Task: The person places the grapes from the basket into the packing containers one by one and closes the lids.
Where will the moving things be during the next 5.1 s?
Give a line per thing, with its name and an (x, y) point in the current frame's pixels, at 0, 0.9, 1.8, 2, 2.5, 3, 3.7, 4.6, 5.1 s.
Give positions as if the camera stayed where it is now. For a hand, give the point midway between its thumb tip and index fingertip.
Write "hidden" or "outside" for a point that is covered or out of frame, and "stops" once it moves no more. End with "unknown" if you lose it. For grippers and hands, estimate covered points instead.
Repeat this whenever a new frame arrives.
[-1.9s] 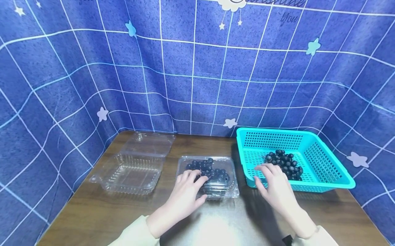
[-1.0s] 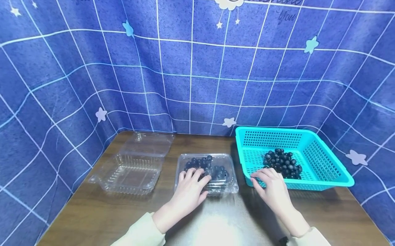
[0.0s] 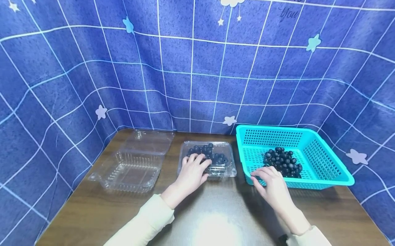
closed clear plastic container of grapes: (207, 159) (208, 151) (209, 144) (209, 142) stops
left hand: (205, 168) (207, 158) (208, 149) (208, 148) (209, 145) (209, 145) (203, 139) (169, 138) (146, 143)

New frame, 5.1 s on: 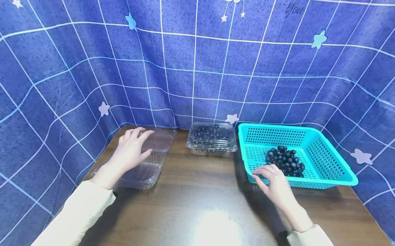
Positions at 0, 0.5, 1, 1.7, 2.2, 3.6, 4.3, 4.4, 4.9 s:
open clear plastic clamshell container: (141, 161) (141, 161) (141, 161) (138, 162) (138, 162) (144, 164) (144, 161) (145, 160) (152, 153)
left hand: (149, 141) (132, 149) (119, 154) (104, 159) (104, 162) (109, 168) (110, 163) (110, 162) (115, 154)
right hand: (249, 175) (249, 175) (249, 175) (249, 175) (249, 175) (272, 158) (271, 159) stops

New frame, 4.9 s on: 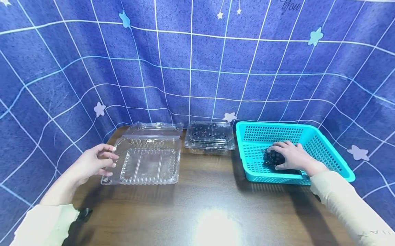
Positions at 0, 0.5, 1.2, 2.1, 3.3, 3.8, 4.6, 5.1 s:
open clear plastic clamshell container: (149, 154) (160, 149) (189, 153) (203, 161) (208, 165) stops
left hand: (111, 156) (123, 151) (149, 153) (167, 163) (174, 172) (175, 175) stops
right hand: (267, 159) (265, 164) (263, 167) (266, 167) (261, 162) (258, 158) (261, 157) (271, 149)

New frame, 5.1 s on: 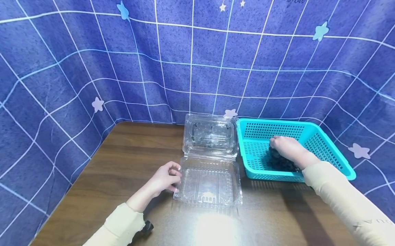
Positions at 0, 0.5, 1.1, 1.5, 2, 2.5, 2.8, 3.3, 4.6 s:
large bunch of dark grapes: (280, 156) (280, 154) (281, 152) (279, 150) (275, 145) (273, 138) (270, 134) (259, 128) (207, 154)
right hand: (272, 147) (276, 140) (281, 137) (281, 135) (280, 129) (277, 122) (273, 115) (262, 107) (207, 135)

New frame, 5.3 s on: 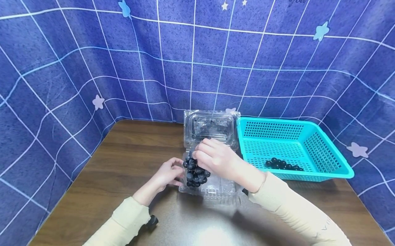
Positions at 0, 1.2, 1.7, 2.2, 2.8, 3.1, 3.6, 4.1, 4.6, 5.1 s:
large bunch of dark grapes: (196, 171) (206, 175) (212, 173) (214, 176) (214, 177) (216, 174) stops
right hand: (191, 155) (204, 159) (219, 160) (223, 167) (221, 170) (228, 162) (251, 149) (262, 153) (267, 161) (272, 163)

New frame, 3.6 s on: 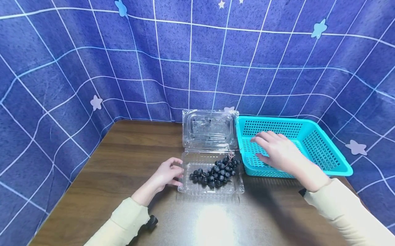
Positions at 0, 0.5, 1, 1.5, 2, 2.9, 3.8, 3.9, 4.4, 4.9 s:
small bunch of dark grapes: (280, 163) (280, 163) (280, 163) (280, 163) (274, 162) (273, 163) (272, 158) (270, 156) (263, 148) (253, 145)
right hand: (249, 148) (261, 152) (266, 159) (271, 161) (269, 161) (271, 162) (270, 159) (269, 157) (263, 148) (254, 142)

